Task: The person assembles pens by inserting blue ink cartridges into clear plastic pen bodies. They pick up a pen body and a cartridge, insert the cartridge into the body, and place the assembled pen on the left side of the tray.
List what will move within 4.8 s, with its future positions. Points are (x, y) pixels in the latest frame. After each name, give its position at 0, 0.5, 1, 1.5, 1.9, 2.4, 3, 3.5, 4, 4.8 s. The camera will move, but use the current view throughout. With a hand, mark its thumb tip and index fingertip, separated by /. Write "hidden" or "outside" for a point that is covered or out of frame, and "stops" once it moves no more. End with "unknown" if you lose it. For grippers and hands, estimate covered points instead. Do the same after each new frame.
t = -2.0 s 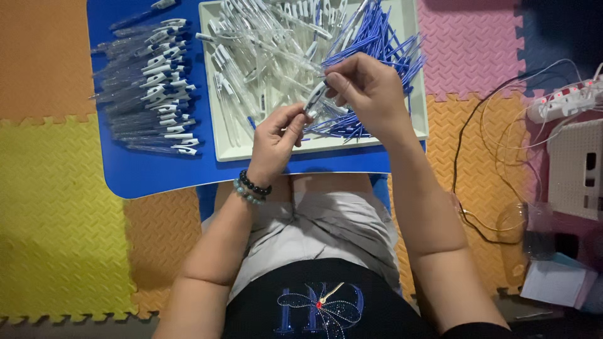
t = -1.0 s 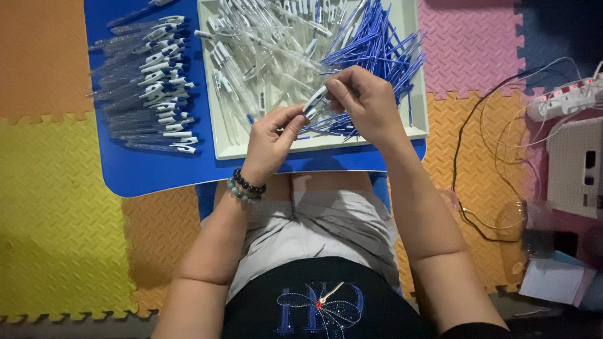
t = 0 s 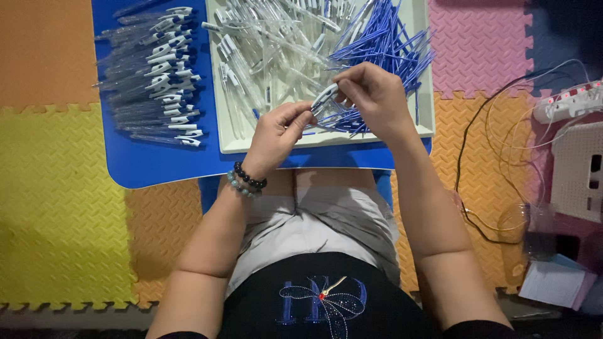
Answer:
clear pen with white clip: (318, 103) (320, 102) (319, 102) (137, 65) (149, 62) hidden hidden hidden hidden hidden
clear pen body with white clip: hidden hidden hidden hidden hidden hidden (251, 102) (294, 110) (310, 104) (304, 90)
left hand: (308, 112)/(316, 104) (311, 115)/(318, 105) (310, 115)/(318, 107) (129, 73)/(140, 61) (143, 79)/(141, 56) (249, 114)/(253, 115) (258, 89)/(262, 85) (288, 120)/(288, 110) (305, 123)/(305, 108) (307, 98)/(303, 89)
right hand: (341, 83)/(335, 82) (343, 79)/(346, 89) (343, 79)/(341, 83) (365, 82)/(359, 78) (317, 112)/(316, 111) (326, 105)/(329, 111) (328, 103)/(334, 107) (314, 101)/(319, 102) (333, 70)/(338, 62) (329, 84)/(324, 63)

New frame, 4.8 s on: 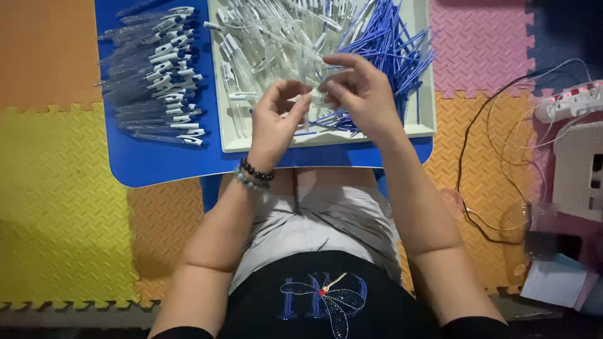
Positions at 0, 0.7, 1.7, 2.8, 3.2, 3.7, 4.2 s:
clear pen body with white clip: (305, 89) (305, 85) (312, 100) (277, 96) (298, 98) (303, 99) (303, 100)
blue ink cartridge: hidden hidden hidden (315, 118) (338, 84) (351, 54) (320, 68)
left hand: (309, 97)/(304, 88) (308, 93)/(299, 79) (307, 115)/(309, 101) (286, 108)/(281, 95) (293, 105)/(301, 101) (297, 111)/(307, 104) (296, 113)/(306, 97)
right hand: (330, 83)/(325, 62) (320, 91)/(318, 74) (330, 72)/(330, 65) (314, 113)/(315, 110) (358, 64)/(351, 68) (374, 36)/(366, 37) (323, 54)/(336, 43)

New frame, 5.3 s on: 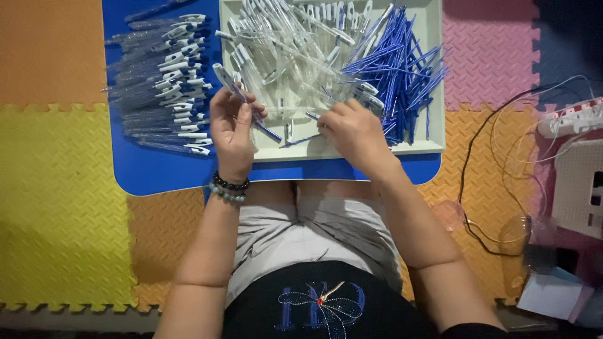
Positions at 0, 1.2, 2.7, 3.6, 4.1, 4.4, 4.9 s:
clear pen body with white clip: (241, 98) (320, 113) (325, 120) (323, 116) stops
left hand: (245, 105)/(236, 86) (314, 131)/(317, 111) (316, 135)/(322, 114) stops
right hand: (323, 131)/(326, 128) (347, 90)/(357, 63) (346, 88)/(354, 69) (339, 87)/(340, 70) (340, 87)/(349, 66) (342, 83)/(353, 74) (342, 83)/(342, 66)

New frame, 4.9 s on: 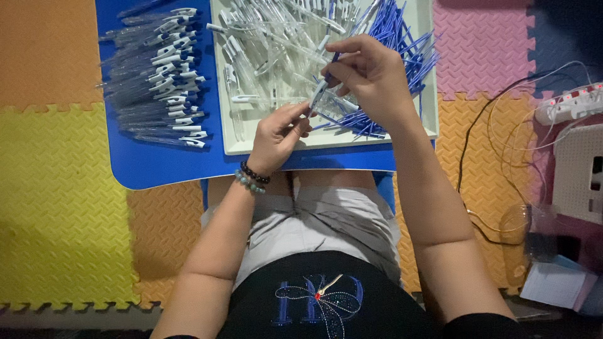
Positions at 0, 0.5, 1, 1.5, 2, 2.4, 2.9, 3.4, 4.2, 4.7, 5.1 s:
right hand: (330, 68)/(329, 50) (329, 66)/(333, 55) (331, 63)/(326, 49) (327, 63)/(328, 54) (324, 63)/(327, 57) (326, 65)/(316, 53) (323, 64)/(312, 54) (337, 62)/(325, 52) (325, 62)/(327, 49) (324, 68)/(323, 69) (328, 72)/(325, 78)

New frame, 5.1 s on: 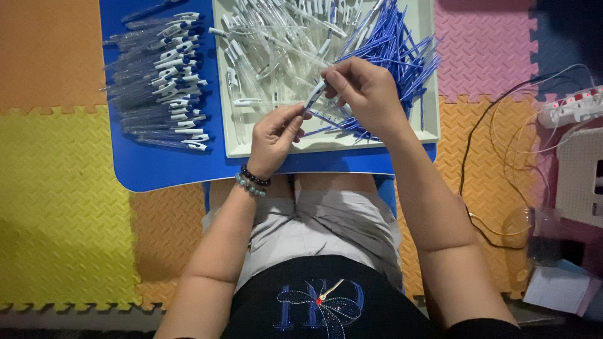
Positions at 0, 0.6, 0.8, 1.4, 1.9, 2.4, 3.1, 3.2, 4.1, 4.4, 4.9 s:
clear pen body with white clip: (310, 105) (312, 106) (313, 105) (315, 106) (252, 130) (168, 152) stops
clear pen body with white clip: (266, 103) (266, 103) (266, 103) (266, 103) (266, 103) (266, 103) (266, 103) (267, 102) (305, 96) (311, 100) (299, 87)
left hand: (299, 120)/(304, 106) (300, 121)/(306, 109) (302, 122)/(307, 108) (303, 121)/(310, 108) (248, 134)/(256, 121) (171, 155)/(181, 140) (256, 115)/(264, 101) (258, 112)/(266, 97) (310, 103)/(308, 99) (312, 102)/(310, 97) (288, 100)/(295, 86)
right hand: (328, 76)/(326, 82) (328, 78)/(333, 91) (329, 78)/(336, 94) (330, 76)/(343, 93) (318, 108)/(311, 96) (343, 101)/(341, 96) (322, 106)/(327, 112) (320, 103)/(323, 101) (317, 103)/(315, 93) (317, 110)/(323, 86) (353, 86)/(347, 74)

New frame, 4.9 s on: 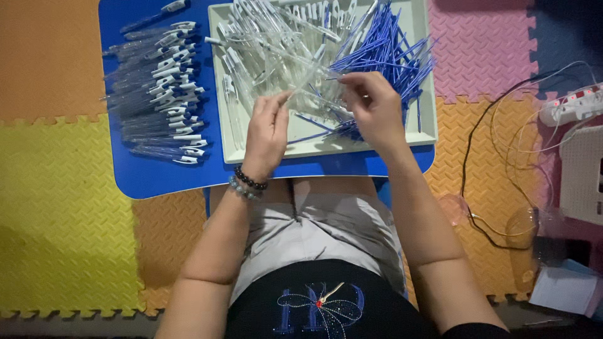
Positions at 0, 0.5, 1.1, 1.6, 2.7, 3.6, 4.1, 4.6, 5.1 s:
clear pen body with white clip: (294, 92) (278, 95) (302, 114) (301, 113) (299, 117) (307, 118) (281, 111) (270, 100) (277, 102)
blue ink cartridge: hidden hidden hidden hidden (355, 76) (328, 95) hidden hidden hidden
left hand: (284, 105)/(291, 91) (274, 88)/(264, 83) (307, 114)/(311, 97) (302, 113)/(305, 94) (302, 124)/(306, 105) (309, 125)/(315, 106) (280, 106)/(279, 86) (272, 106)/(267, 84) (278, 110)/(274, 88)
right hand: (349, 90)/(342, 78) (325, 111)/(329, 98) (319, 96)/(324, 87) (318, 98)/(312, 92) (374, 62)/(378, 60) (331, 85)/(337, 81) (343, 86)/(343, 80) (370, 89)/(370, 84) (378, 100)/(380, 93)

